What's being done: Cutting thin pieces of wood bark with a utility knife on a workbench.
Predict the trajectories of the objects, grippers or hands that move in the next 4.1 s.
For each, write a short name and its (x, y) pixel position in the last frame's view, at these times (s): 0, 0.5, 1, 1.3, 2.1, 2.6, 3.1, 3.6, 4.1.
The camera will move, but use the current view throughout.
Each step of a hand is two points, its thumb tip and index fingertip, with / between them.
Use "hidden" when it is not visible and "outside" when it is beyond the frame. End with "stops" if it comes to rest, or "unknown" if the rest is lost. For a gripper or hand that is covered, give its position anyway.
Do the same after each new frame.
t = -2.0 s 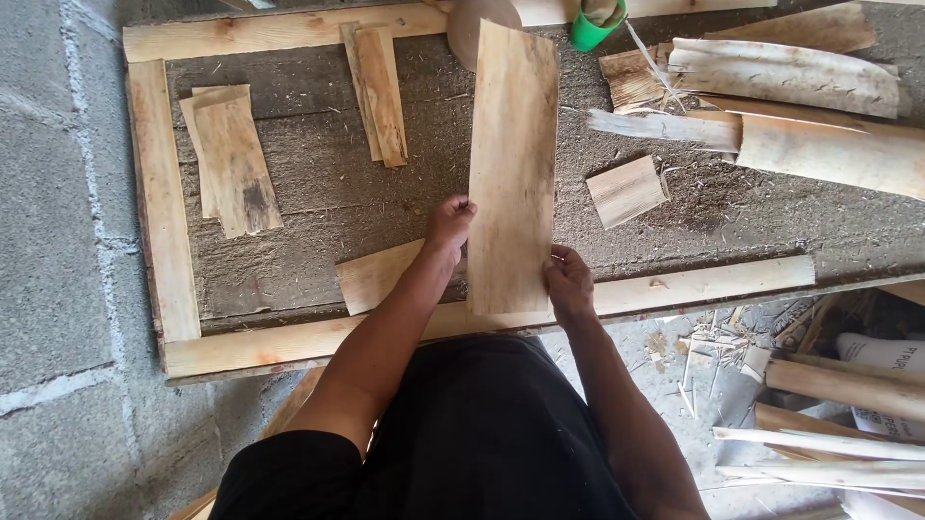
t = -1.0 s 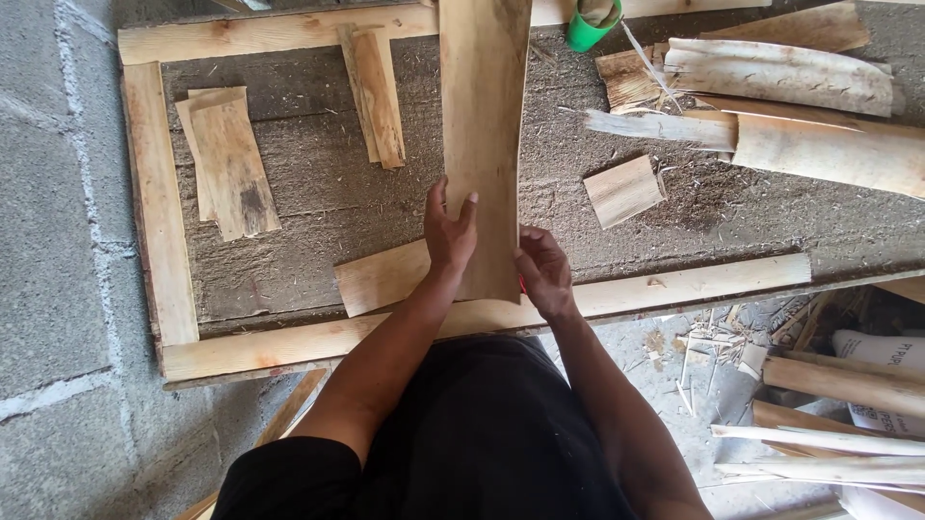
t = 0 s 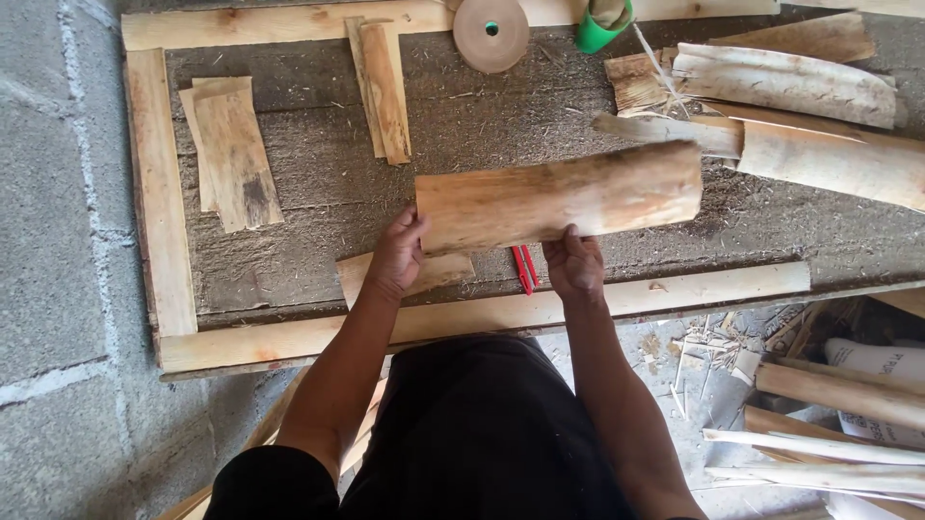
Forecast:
long wide bark sheet: (559, 198) (533, 182) (517, 194) (507, 197) (507, 200) (518, 192) stops
short rectangular bark strip: (410, 274) (410, 274) (410, 274) (410, 274) (410, 274) (375, 277) (448, 212) (451, 205) (452, 205)
red utility knife: (523, 267) (519, 255) (512, 265) (510, 238) (486, 232) (496, 215) (519, 190) (511, 185) (512, 177)
left hand: (418, 213)/(432, 202) (416, 206)/(412, 182) (408, 211)/(404, 189) (397, 212)/(388, 195) (367, 294)/(323, 279) (319, 295)/(316, 291) (389, 220)/(384, 209) (398, 215)/(391, 211) (401, 214)/(392, 210)
right hand: (573, 223)/(570, 216) (511, 274)/(534, 255) (536, 279)/(536, 267) (525, 240)/(520, 223) (508, 229)/(496, 197) (505, 221)/(505, 201) (511, 210)/(517, 198) (514, 202)/(524, 196) (514, 194)/(528, 195)

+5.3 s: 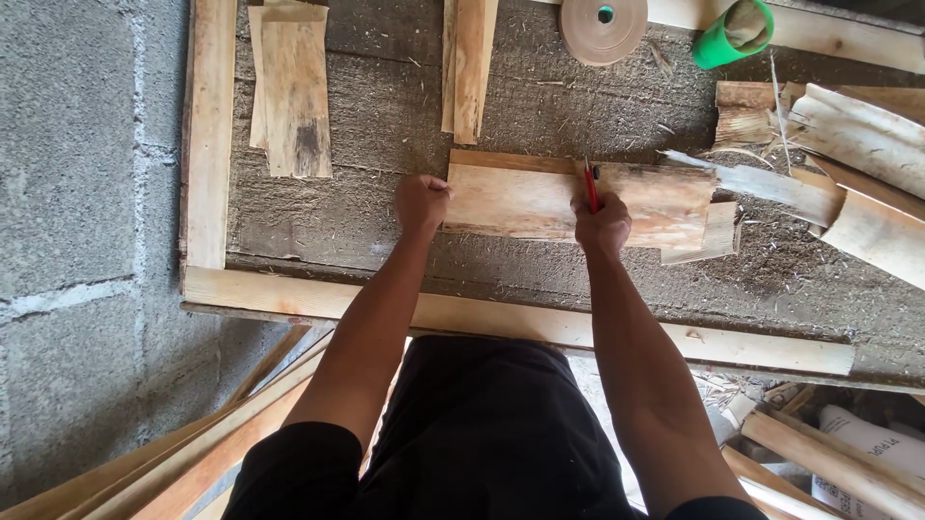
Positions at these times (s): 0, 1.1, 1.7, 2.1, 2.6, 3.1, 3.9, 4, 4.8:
red utility knife: (591, 188) (595, 189) (592, 192) (592, 191) (591, 191) (591, 192) (612, 219) (603, 231) (576, 211)
left hand: (451, 192)/(446, 189) (450, 190)/(446, 178) (449, 193)/(447, 180) (447, 191)/(445, 181) (448, 193)/(446, 182) (508, 200)/(513, 190) (546, 214)/(555, 194) stops
right hand: (574, 203)/(586, 206) (575, 204)/(584, 207) (573, 200)/(585, 209) (575, 202)/(583, 209) (574, 200)/(587, 206) (574, 204)/(589, 206) (609, 233)/(597, 234) (598, 239)/(598, 241) (577, 237)/(586, 205)

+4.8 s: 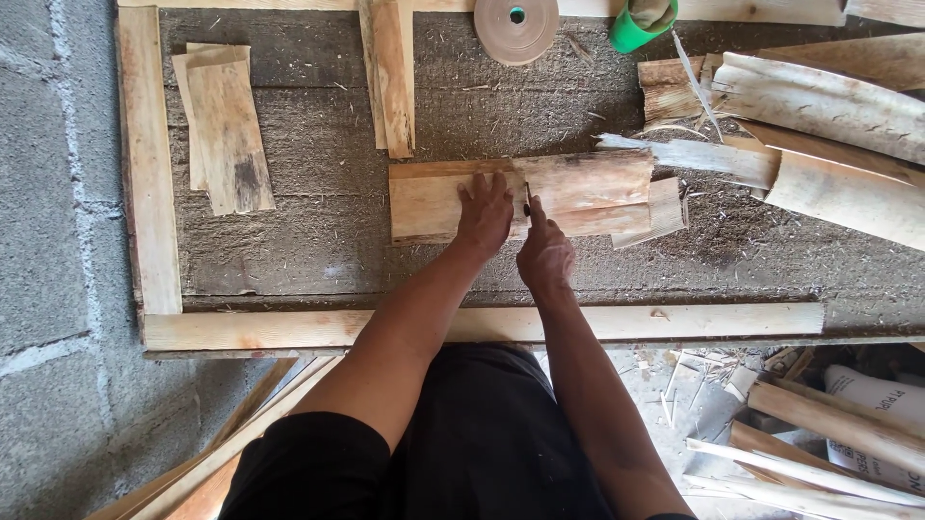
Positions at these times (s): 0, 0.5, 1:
red utility knife: (529, 205) (527, 223) (528, 264)
right hand: (533, 230)/(537, 197) (534, 244)/(534, 214) (538, 287)/(535, 254)

